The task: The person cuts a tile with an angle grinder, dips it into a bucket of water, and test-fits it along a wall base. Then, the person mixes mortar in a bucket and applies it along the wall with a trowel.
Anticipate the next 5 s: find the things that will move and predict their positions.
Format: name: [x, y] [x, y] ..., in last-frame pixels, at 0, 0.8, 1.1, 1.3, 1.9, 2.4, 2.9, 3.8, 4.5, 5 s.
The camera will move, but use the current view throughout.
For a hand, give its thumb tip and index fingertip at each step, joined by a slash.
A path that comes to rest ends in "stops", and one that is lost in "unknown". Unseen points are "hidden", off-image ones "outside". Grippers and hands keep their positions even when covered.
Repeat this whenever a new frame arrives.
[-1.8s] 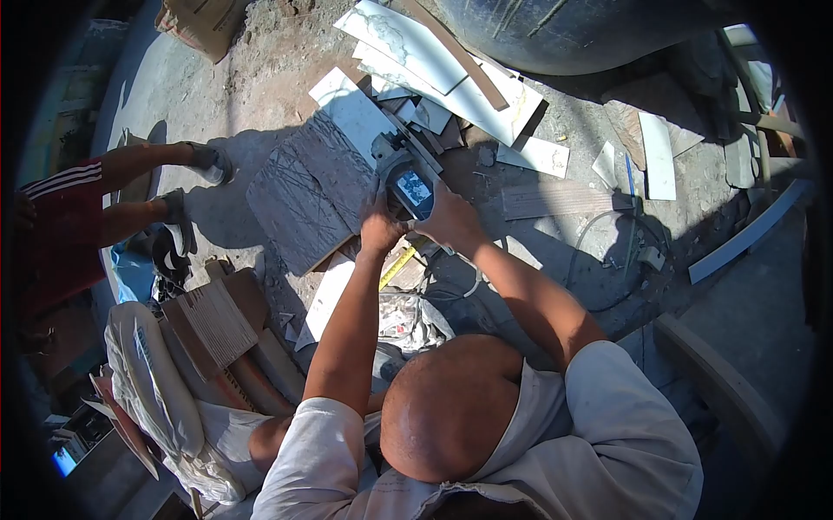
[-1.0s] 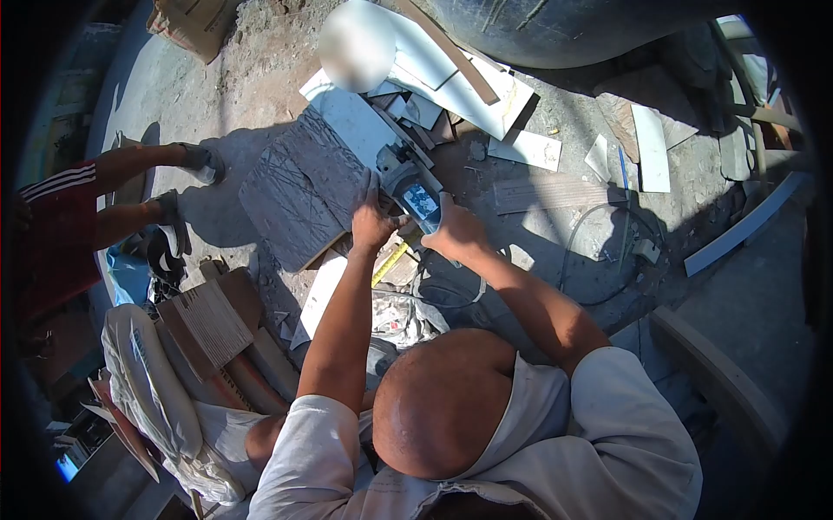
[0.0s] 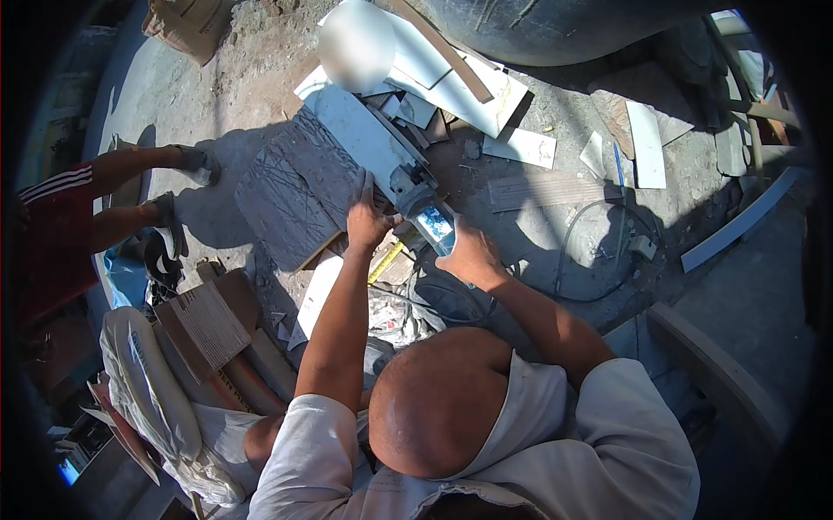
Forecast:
blue angle grinder: [427, 216] [478, 229] [511, 231] [517, 233] [511, 226] [513, 230] [512, 228] [499, 199] [331, 103] [326, 101]
white marble-pattern tile strip with brown back: [357, 130] [365, 136] [364, 132] [339, 118] [324, 112] [325, 110] [327, 113] [369, 152] [358, 172] [357, 169]
left hand: [405, 218]/[367, 173] [402, 215]/[376, 213] [394, 186]/[399, 185] [332, 150]/[343, 145] [303, 140]/[318, 138] [307, 139]/[321, 138] [316, 144]/[327, 144] [405, 222]/[405, 220] [400, 224]/[369, 182] [393, 235]/[367, 207]
right hand: [447, 258]/[460, 224] [483, 276]/[503, 238] [506, 282]/[529, 248] [510, 288]/[535, 254] [507, 288]/[531, 251] [506, 287]/[535, 244] [506, 287]/[535, 252] [498, 259]/[521, 222] [339, 145]/[361, 116] [333, 141]/[354, 114]

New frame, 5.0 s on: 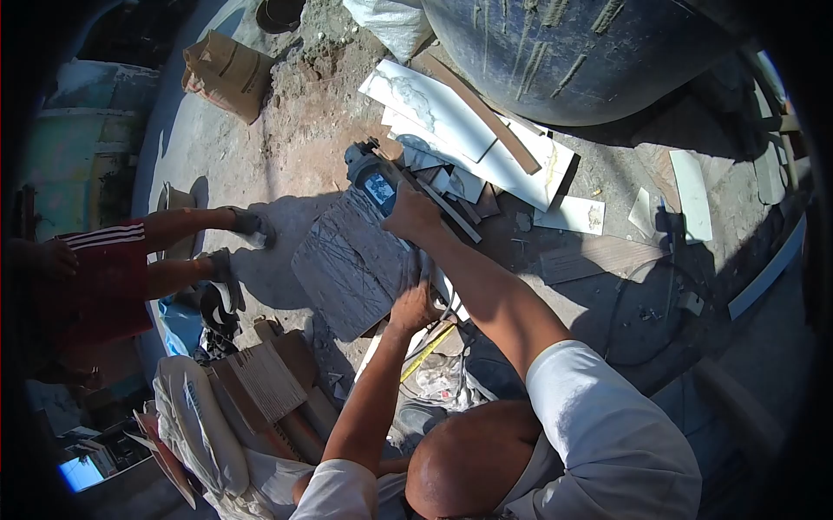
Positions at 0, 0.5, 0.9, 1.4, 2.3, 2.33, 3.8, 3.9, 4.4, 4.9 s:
blue angle grinder: [375, 183] [373, 183] [372, 183] [377, 187] [384, 193] [383, 192] [391, 205] [393, 206] [401, 216] [480, 263]
white marble-pattern tile strip with brown back: [411, 247] [411, 250] [413, 250] [417, 254] [415, 254] [414, 254] [414, 256] [415, 256] [414, 254] [392, 236]
left hand: [448, 312]/[422, 283] [440, 305]/[427, 273] [441, 299]/[430, 253] [443, 302]/[427, 256] [442, 302]/[426, 256] [442, 302]/[426, 256] [445, 305]/[429, 262] [447, 306]/[429, 261] [452, 311]/[431, 260] [472, 284]/[473, 258]
right hand: [386, 225]/[405, 195] [385, 225]/[402, 196] [383, 225]/[400, 194] [383, 232]/[405, 200] [390, 239]/[411, 206] [391, 238]/[410, 205] [401, 250]/[419, 219] [403, 253]/[421, 222] [411, 265]/[432, 227] [484, 328]/[496, 279]

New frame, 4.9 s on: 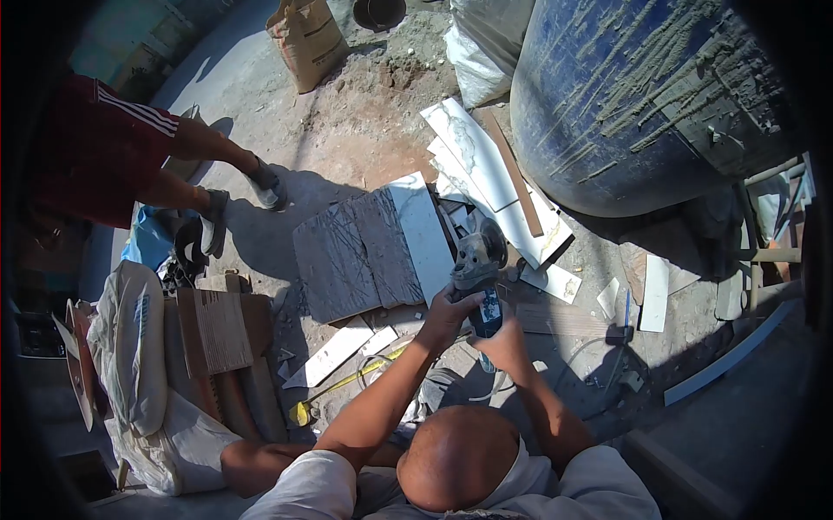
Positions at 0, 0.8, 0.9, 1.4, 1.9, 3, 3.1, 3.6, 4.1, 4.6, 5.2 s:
blue angle grinder: [480, 286] [521, 304] [520, 298] [486, 229] [478, 193] [451, 211] [462, 219] stops
white marble-pattern tile strip with brown back: [424, 237] [423, 252] [408, 247] [384, 218] [390, 211] [321, 224] [328, 217] [336, 178] hidden hidden hidden
left hand: [478, 295]/[478, 279] [436, 307]/[442, 304] [409, 294]/[419, 291] [362, 238]/[374, 239] [375, 232]/[388, 231] [324, 302]/[335, 280] [330, 301]/[340, 281] [321, 300]/[343, 270] unknown
right hand: [470, 338]/[490, 302] [507, 349]/[528, 327] [508, 341]/[529, 318] [487, 274]/[510, 248] [490, 231]/[507, 207] [468, 243]/[478, 217] [456, 252]/[477, 220] [412, 170]/[425, 162] unknown

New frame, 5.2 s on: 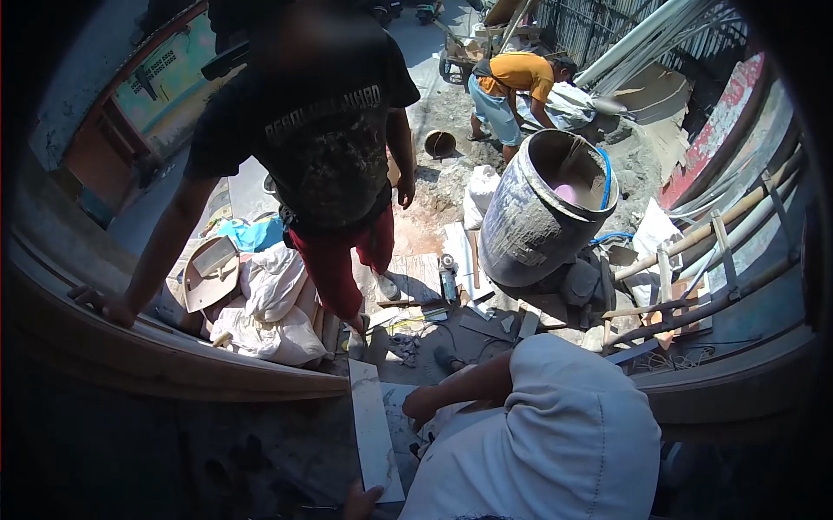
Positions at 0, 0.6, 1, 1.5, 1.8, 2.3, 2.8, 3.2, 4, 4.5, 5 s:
white marble-pattern tile strip with brown back: [374, 432] [519, 236] [613, 120] [550, 166] hidden hidden hidden hidden hidden hidden hidden
left hand: [384, 486]/[374, 476] [507, 255]/[512, 260] [538, 146]/[528, 150] [530, 163]/[517, 155] stops
right hand: [422, 437]/[417, 418] [524, 272]/[523, 253] [631, 128]/[632, 129] [550, 168]/[551, 170] [531, 202]/[535, 204] [528, 206]/[532, 208] [523, 205]/[526, 205] [522, 207]/[524, 207] [522, 203]/[523, 203] [524, 206]/[525, 206] [545, 191]/[546, 195]

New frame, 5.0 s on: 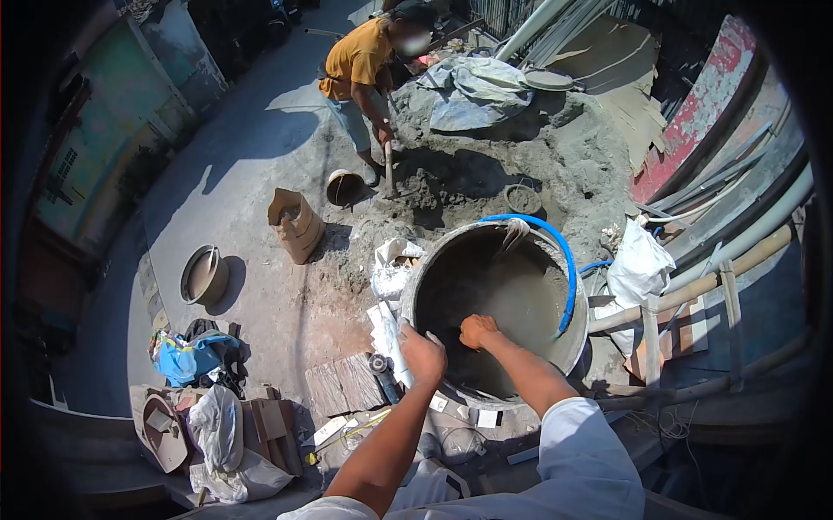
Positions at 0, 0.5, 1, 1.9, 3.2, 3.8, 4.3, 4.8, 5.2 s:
white marble-pattern tile strip with brown back: hidden hidden hidden hidden hidden hidden [474, 323] [480, 325] [495, 350]
right hand: [464, 335]/[469, 332] [468, 333]/[469, 332] [475, 337]/[473, 333] [475, 333]/[475, 333] [472, 326]/[472, 324] [472, 329]/[474, 327] [472, 316]/[482, 316] [486, 314]/[502, 312] [528, 341]/[547, 340]

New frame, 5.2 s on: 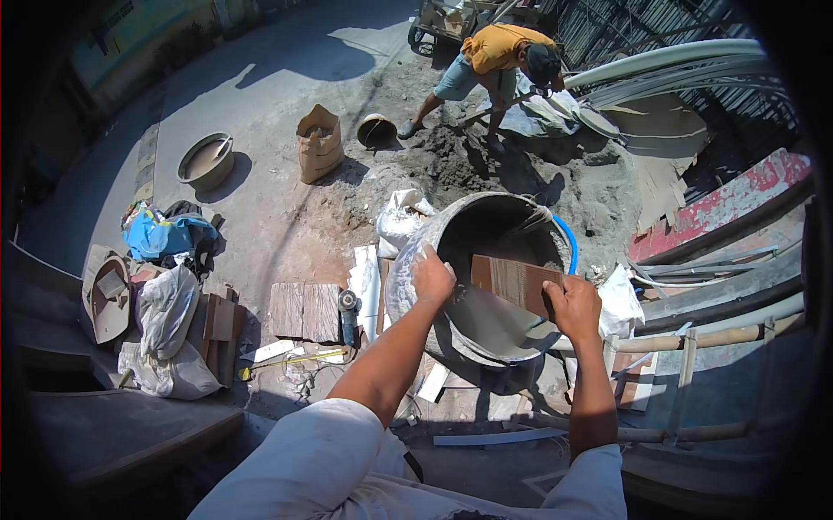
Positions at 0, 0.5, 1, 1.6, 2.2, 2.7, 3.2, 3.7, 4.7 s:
white marble-pattern tile strip with brown back: [517, 285] [536, 312] [528, 336] [392, 410] [228, 498] outside hidden hidden hidden
left hand: [441, 263]/[420, 243] [283, 435]/[262, 409] [254, 494]/[241, 487] [231, 519]/[225, 511] outside outside unknown
right hand: [549, 284]/[559, 292] [586, 303]/[587, 303] [572, 332]/[589, 320] [444, 416]/[466, 390] [225, 497]/[233, 492] outside outside/[153, 510] [101, 465]/[101, 459] unknown

